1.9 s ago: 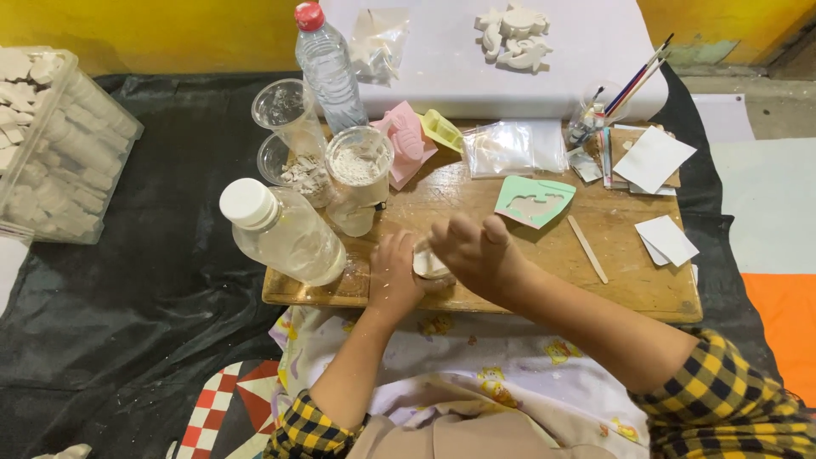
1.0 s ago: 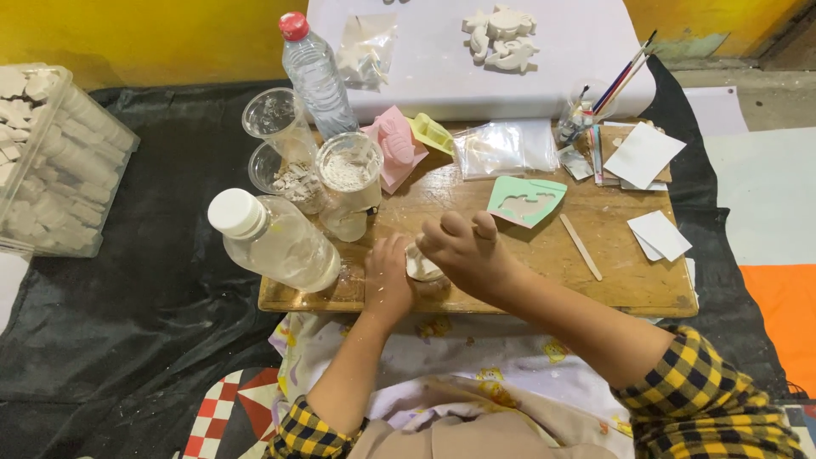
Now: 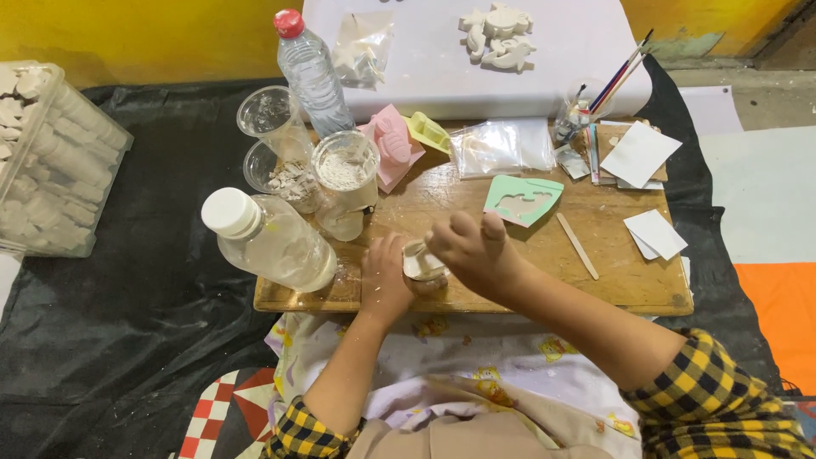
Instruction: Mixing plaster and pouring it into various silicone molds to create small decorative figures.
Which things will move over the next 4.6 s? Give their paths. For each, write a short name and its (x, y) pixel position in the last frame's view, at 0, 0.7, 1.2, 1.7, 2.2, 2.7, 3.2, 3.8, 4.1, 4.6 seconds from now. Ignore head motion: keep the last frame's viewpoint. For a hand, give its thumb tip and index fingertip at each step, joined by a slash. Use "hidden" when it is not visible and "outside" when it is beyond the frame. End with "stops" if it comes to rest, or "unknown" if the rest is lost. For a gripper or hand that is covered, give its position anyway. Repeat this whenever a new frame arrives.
metal stirring utensil: (422, 256) (437, 271) (437, 270) (438, 269) (444, 260) (441, 243) (428, 243) (444, 258) stops
left hand: (426, 270)/(412, 254) (435, 281)/(410, 253) (418, 272)/(409, 254) (415, 275)/(412, 254) (433, 273)/(411, 253) (448, 282)/(413, 252) (430, 270)/(410, 253) (436, 276)/(410, 253) (419, 270)/(409, 253) (427, 271)/(410, 254)
right hand: (460, 234)/(451, 248) (466, 243)/(462, 259) (468, 243)/(461, 260) (464, 247)/(458, 265) (469, 244)/(463, 250) (489, 233)/(473, 240) (461, 231)/(457, 248) (467, 238)/(460, 248) (464, 233)/(452, 243) (480, 240)/(461, 252)

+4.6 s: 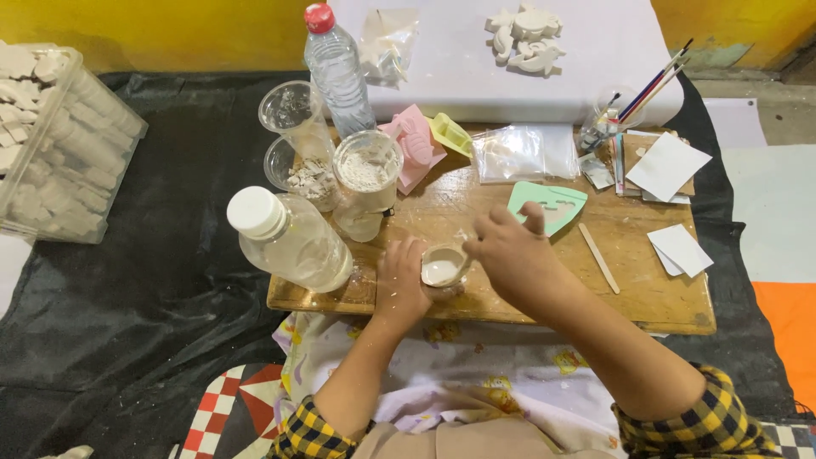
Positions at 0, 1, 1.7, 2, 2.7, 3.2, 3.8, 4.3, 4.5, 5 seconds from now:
metal stirring utensil: (463, 266) (461, 251) (461, 251) (456, 264) (444, 267) (448, 254) (462, 277) (460, 276) (444, 268) (446, 262)
yellow silicone mold: (450, 134) (492, 119) (509, 267) (523, 275) stops
left hand: (444, 278)/(427, 260) (454, 285)/(427, 261) (457, 301)/(438, 265) (457, 300)/(440, 264) (448, 294)/(436, 264) stops
right hand: (500, 249)/(480, 260) (519, 122)/(525, 117) (507, 242)/(513, 213) (458, 251)/(463, 257) (456, 254)/(455, 254) (455, 252)/(463, 253) (473, 270)/(479, 278) (477, 268)/(480, 274) (449, 265)/(453, 274) (459, 258)/(464, 263)

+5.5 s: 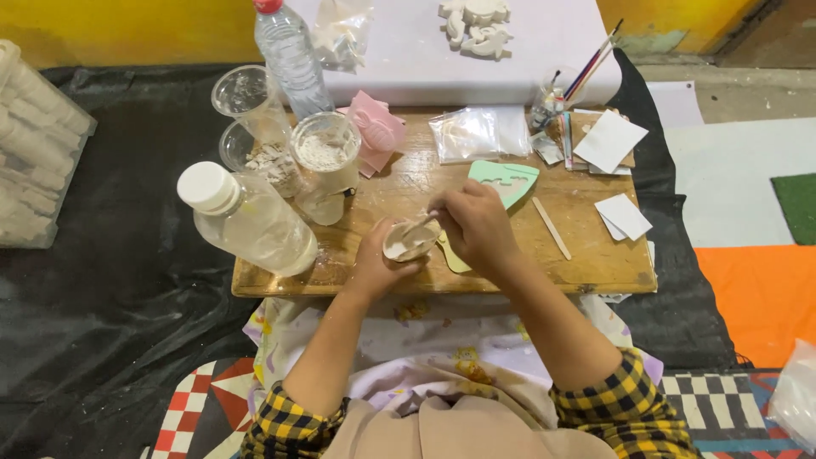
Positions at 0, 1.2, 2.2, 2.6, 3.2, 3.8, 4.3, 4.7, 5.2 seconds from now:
small plastic mixing cup: (408, 241) (434, 238) (436, 235) (437, 235) (438, 234) stops
metal stirring utensil: (418, 224) (459, 228) (460, 227) (460, 227) (461, 226) (465, 225) stops
left hand: (422, 268)/(410, 230) (443, 268)/(429, 228) (440, 267)/(433, 226) (443, 266)/(434, 225) (447, 264)/(435, 222) (449, 267)/(438, 225) (452, 265)/(440, 225) (452, 264)/(442, 223) (457, 259)/(444, 221)
right hand: (433, 208)/(437, 213) (490, 206)/(486, 213) (493, 205)/(488, 210) (493, 203)/(488, 207) (494, 203)/(490, 205) (500, 202)/(494, 204) stops

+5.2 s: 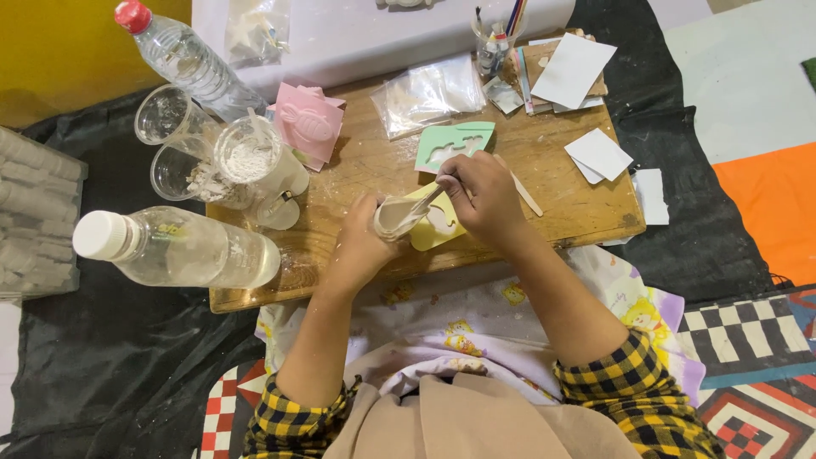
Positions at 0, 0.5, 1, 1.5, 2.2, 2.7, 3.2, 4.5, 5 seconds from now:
small plastic mixing cup: (394, 219) (372, 239) (366, 241) (360, 239) (353, 235) stops
metal stirring utensil: (422, 204) (380, 217) (369, 240) (369, 233) (372, 222) stops
yellow silicone mold: (436, 219) (436, 219) (436, 219) (436, 219) (416, 220) (420, 219) (434, 219) (371, 137) (375, 135)
left hand: (412, 247)/(395, 207) (395, 246)/(367, 227) (389, 254)/(360, 226) (381, 250)/(349, 226) (433, 287)/(388, 245) (439, 275)/(397, 229) (441, 264)/(416, 223) (360, 160)/(365, 144) (367, 160)/(371, 134)
right hand: (441, 177)/(441, 180) (380, 195)/(381, 190) (374, 239)/(380, 235) (376, 229)/(375, 220) (455, 210)/(451, 203) (458, 211)/(454, 202) (469, 214)/(465, 206) (404, 128)/(403, 126) (407, 125)/(409, 122)

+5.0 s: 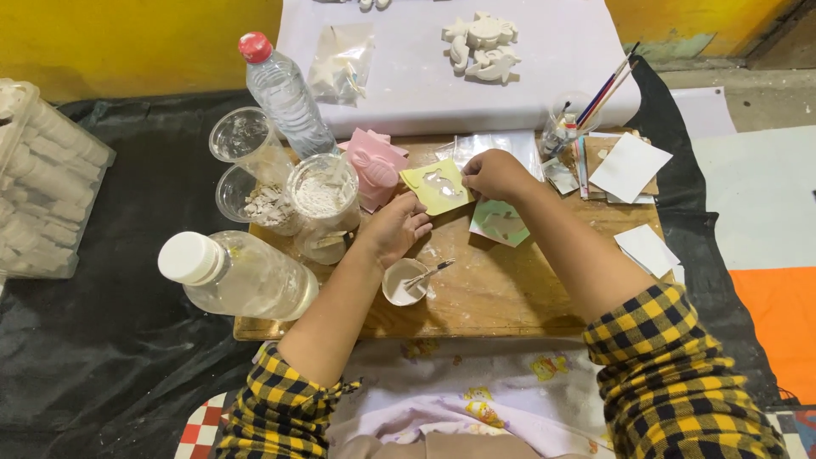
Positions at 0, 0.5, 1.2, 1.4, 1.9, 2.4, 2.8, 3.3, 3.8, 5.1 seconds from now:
metal stirring utensil: (428, 273) (428, 273) (398, 283) (404, 272) (399, 281) (391, 284) hidden hidden hidden (414, 293)
left hand: (427, 210)/(429, 184) (420, 206)/(412, 192) (413, 299)/(401, 270) (416, 303)/(399, 270) (408, 296)/(398, 268) (409, 299)/(397, 266) (416, 306)/(400, 269) (413, 301)/(404, 269) (419, 304)/(400, 268) (412, 303)/(396, 270)
right hand: (466, 183)/(465, 180) (474, 170)/(473, 167) (424, 277)/(421, 278) (435, 258)/(432, 263) (414, 256)/(414, 263) (417, 255)/(410, 270) (409, 271)/(403, 289) (414, 273)/(412, 291) (418, 280)/(417, 293) (439, 253)/(434, 276)

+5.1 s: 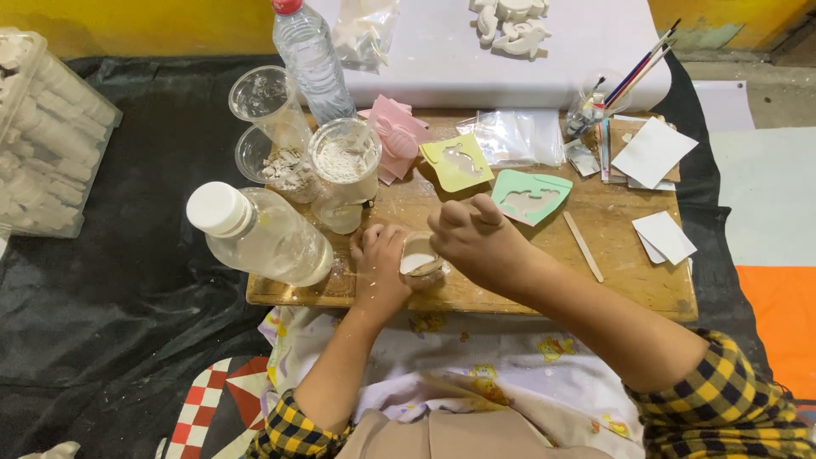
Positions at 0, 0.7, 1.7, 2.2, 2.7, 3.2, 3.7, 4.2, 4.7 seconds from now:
small plastic mixing cup: (422, 261) (419, 261) (421, 258) (424, 256) (425, 255) (423, 261) (427, 277) stops
metal stirring utensil: (432, 264) (420, 269) (426, 266) (440, 250) (440, 250) (440, 250) (440, 250) (440, 250) (443, 280)
pink silicone mold: (398, 130) (398, 130) (398, 130) (398, 130) (399, 117) (483, 195) (482, 226) (457, 233) (455, 232)
left hand: (426, 276)/(412, 242) (409, 271)/(412, 240) (433, 272)/(414, 239) (429, 267)/(412, 240) (430, 263)/(414, 240) (437, 284)/(419, 248) (438, 301)/(430, 259) (440, 308)/(431, 265) (440, 297)/(428, 267)
right hand: (459, 226)/(454, 247) (439, 234)/(436, 249) (453, 226)/(446, 241) (431, 126)/(426, 119) (428, 115)/(421, 113) (530, 201)/(515, 193) (508, 241)/(500, 234) (479, 256)/(474, 238) (463, 267)/(462, 265)

